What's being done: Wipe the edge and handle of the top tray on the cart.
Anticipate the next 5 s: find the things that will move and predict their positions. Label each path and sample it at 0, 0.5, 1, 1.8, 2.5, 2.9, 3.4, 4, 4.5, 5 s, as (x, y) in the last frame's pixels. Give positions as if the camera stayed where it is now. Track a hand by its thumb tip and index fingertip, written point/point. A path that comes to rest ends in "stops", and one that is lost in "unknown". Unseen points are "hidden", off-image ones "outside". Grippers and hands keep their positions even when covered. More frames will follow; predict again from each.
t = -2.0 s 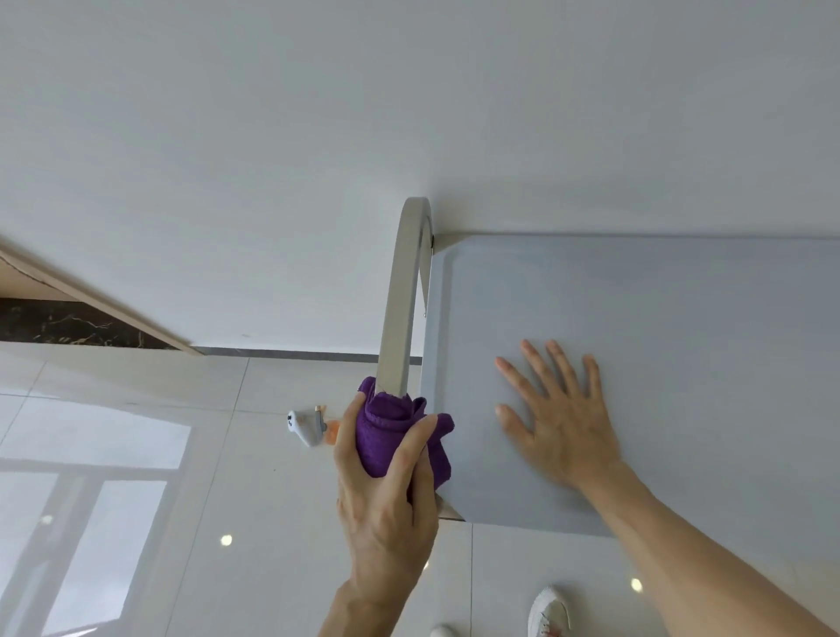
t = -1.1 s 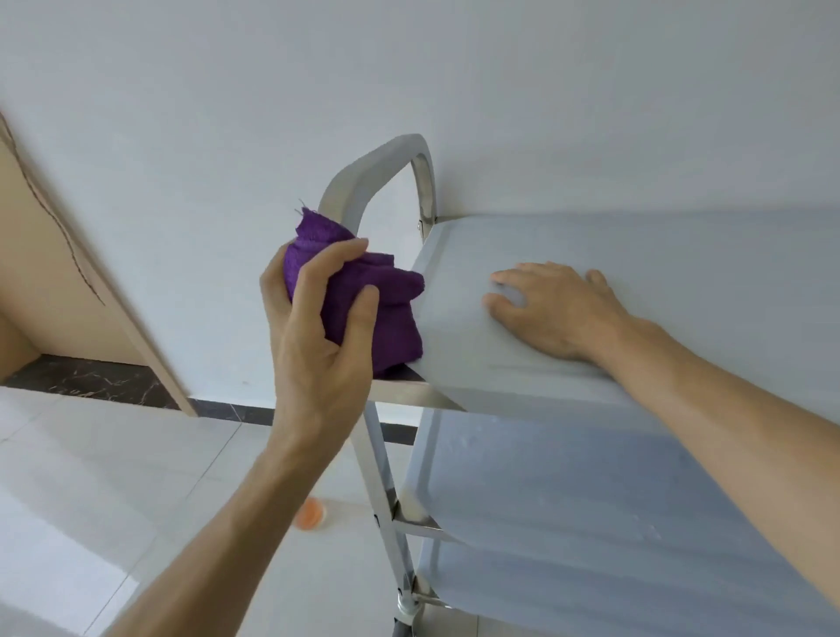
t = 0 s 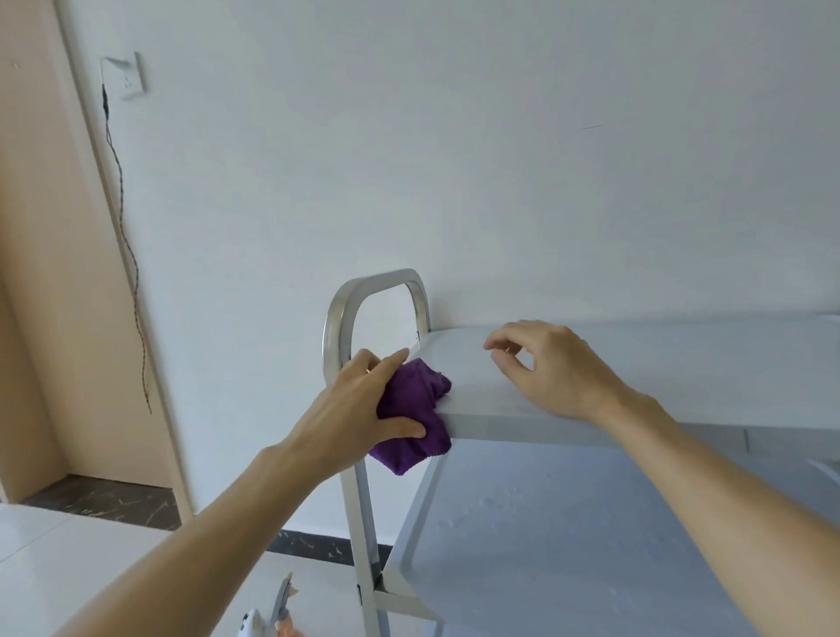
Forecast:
purple cleaning cloth: (412, 411) (396, 428) (403, 410) (558, 415) (742, 419) outside outside outside outside outside
left hand: (429, 426)/(411, 346) (351, 370)/(344, 318) (339, 356)/(335, 315) (340, 361)/(335, 316) (572, 372)/(558, 395) (671, 372)/(674, 355) outside outside outside outside
right hand: (497, 354)/(488, 354) (404, 411)/(398, 390) (405, 450)/(400, 380) (572, 459)/(551, 386) (756, 471)/(727, 388) outside/(825, 394) outside outside outside outside

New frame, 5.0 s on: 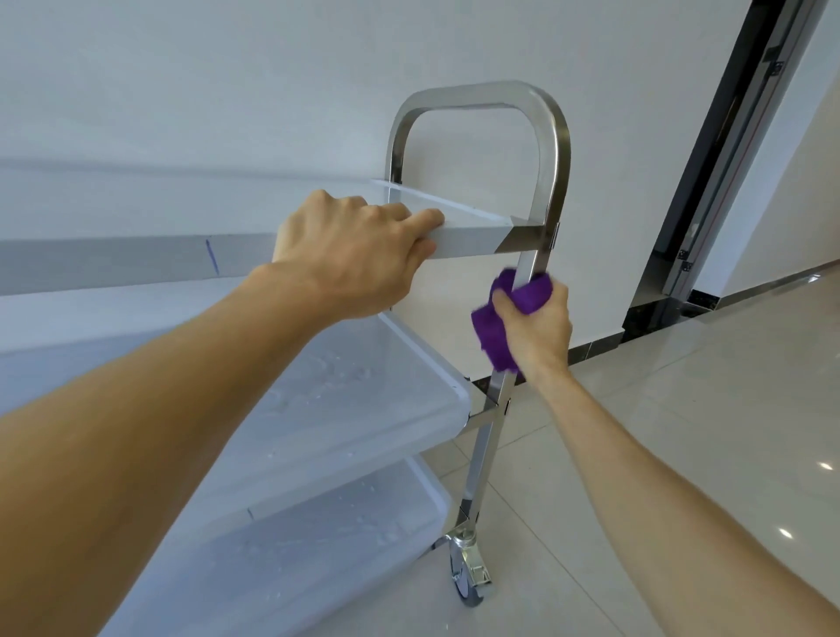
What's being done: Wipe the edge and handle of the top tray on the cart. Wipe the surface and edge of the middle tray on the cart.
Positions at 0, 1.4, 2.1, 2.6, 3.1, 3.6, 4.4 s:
purple cleaning cloth: (507, 315) (493, 412) (462, 502) (506, 476) (441, 429) (433, 427) (318, 492)
left hand: (434, 235)/(442, 208) (416, 473)/(429, 430) (414, 477)/(433, 425) (401, 463)/(407, 420) (315, 469)/(322, 438) (303, 490)/(306, 469) (273, 497)/(283, 474)
right hand: (497, 295)/(532, 279) (496, 390)/(492, 380) (451, 499)/(470, 482) (496, 479)/(507, 429) (431, 458)/(428, 388) (425, 450)/(406, 392) (302, 545)/(278, 416)

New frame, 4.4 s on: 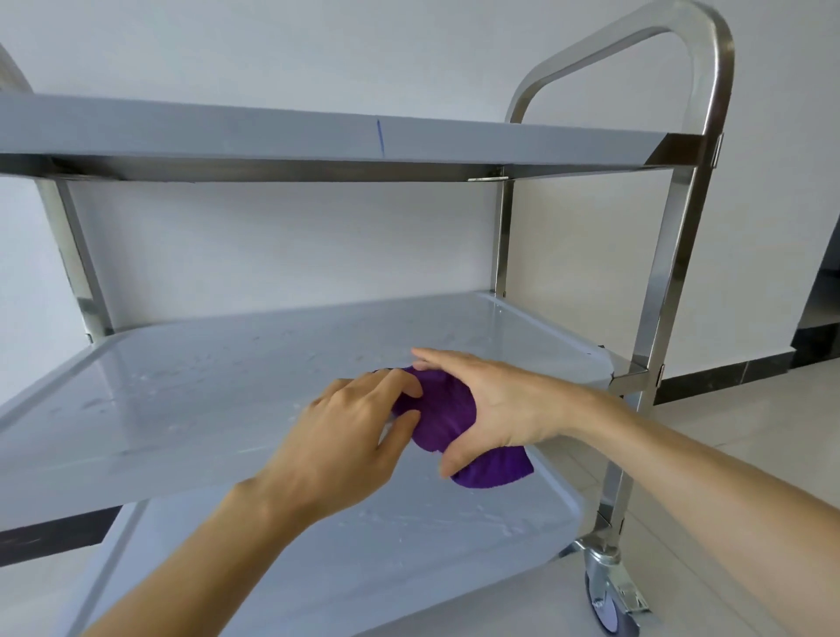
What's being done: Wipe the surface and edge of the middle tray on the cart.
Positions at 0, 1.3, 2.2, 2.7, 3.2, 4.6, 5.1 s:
purple cleaning cloth: (453, 423) (238, 455) (179, 464) outside outside outside outside
left hand: (413, 411)/(421, 393) (260, 481)/(256, 389) (216, 489)/(204, 403) outside outside outside outside
right hand: (439, 470)/(412, 349) (348, 469)/(342, 371) (235, 483)/(240, 378) (137, 526)/(114, 403) outside outside (120, 455)/(163, 401)

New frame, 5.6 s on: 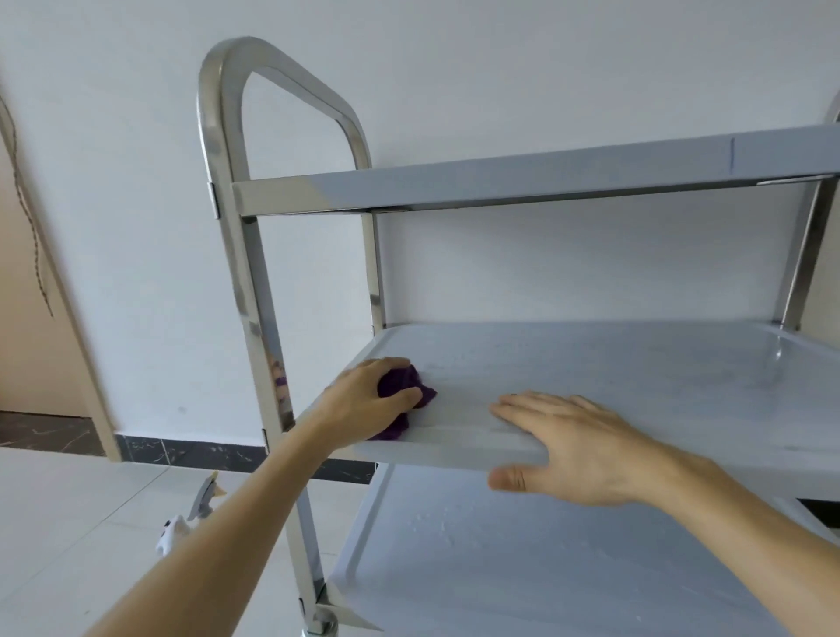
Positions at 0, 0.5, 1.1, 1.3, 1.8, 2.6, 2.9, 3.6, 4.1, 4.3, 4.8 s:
purple cleaning cloth: (400, 394) (379, 380) (506, 378) (394, 360) (525, 374) (581, 342) (453, 329) (581, 378) (617, 424) (589, 429) (575, 397)
left hand: (417, 387)/(410, 358) (373, 376)/(388, 353) (503, 380)/(521, 364) (390, 359)/(409, 347) (527, 376)/(534, 352) (577, 347)/(586, 330) (455, 328)/(454, 316) (579, 378)/(606, 354) (530, 348)/(542, 338) (495, 374)/(505, 366) (496, 369)/(507, 371)
right hand: (491, 475)/(490, 409) (535, 398)/(533, 394) (544, 398)/(534, 381) (539, 401)/(537, 386) (557, 382)/(558, 366) (551, 386)/(555, 367) (550, 390)/(554, 367) (647, 375)/(616, 369) (596, 330)/(590, 349) (546, 406)/(562, 394) (532, 383)/(552, 382)

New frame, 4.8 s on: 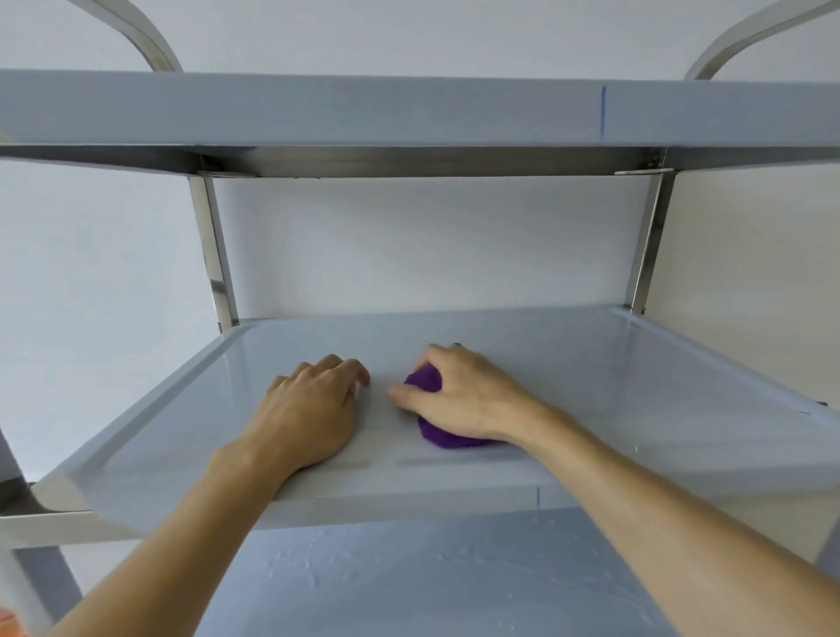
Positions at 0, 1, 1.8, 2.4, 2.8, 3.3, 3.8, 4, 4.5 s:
purple cleaning cloth: (440, 405) (532, 425) (465, 389) (431, 330) (514, 327) (398, 331) (552, 377) (585, 417) (725, 376)
left hand: (353, 375)/(369, 375) (431, 384)/(454, 374) (387, 379)/(396, 374) (396, 380)/(394, 390) (400, 380)/(398, 387) (402, 381)/(400, 382) (408, 379)/(410, 377) (408, 379)/(409, 375) (559, 403)/(549, 383)
right hand: (390, 392)/(417, 386) (518, 451)/(495, 418) (456, 411)/(440, 383) (418, 342)/(417, 338) (496, 328)/(492, 323) (390, 346)/(384, 338) (536, 395)/(525, 377) (580, 441)/(554, 406) (698, 379)/(688, 366)

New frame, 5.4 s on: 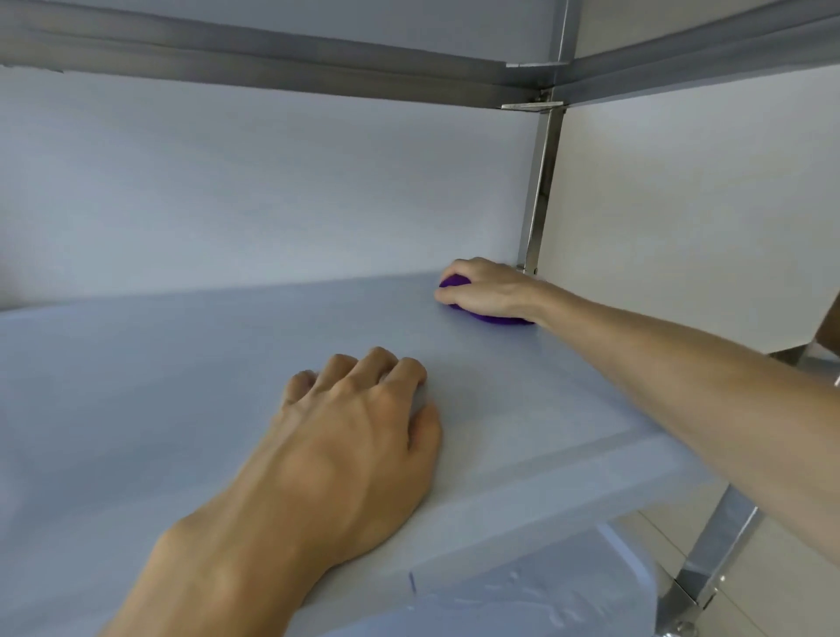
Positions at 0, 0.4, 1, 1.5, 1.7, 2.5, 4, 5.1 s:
purple cleaning cloth: (466, 296) (474, 311) (417, 295) (581, 403) (722, 479) (611, 607) (636, 604) outside
left hand: (432, 389)/(429, 383) (433, 393)/(430, 372) (440, 399)/(432, 371) (429, 382)/(414, 378) (486, 431)/(500, 424) outside outside outside/(526, 616)
right hand: (439, 295)/(437, 289) (456, 322)/(436, 305) (395, 309)/(385, 299) (564, 433)/(531, 395) (701, 517)/(670, 447) (596, 577)/(566, 558) outside/(604, 569) outside/(554, 587)

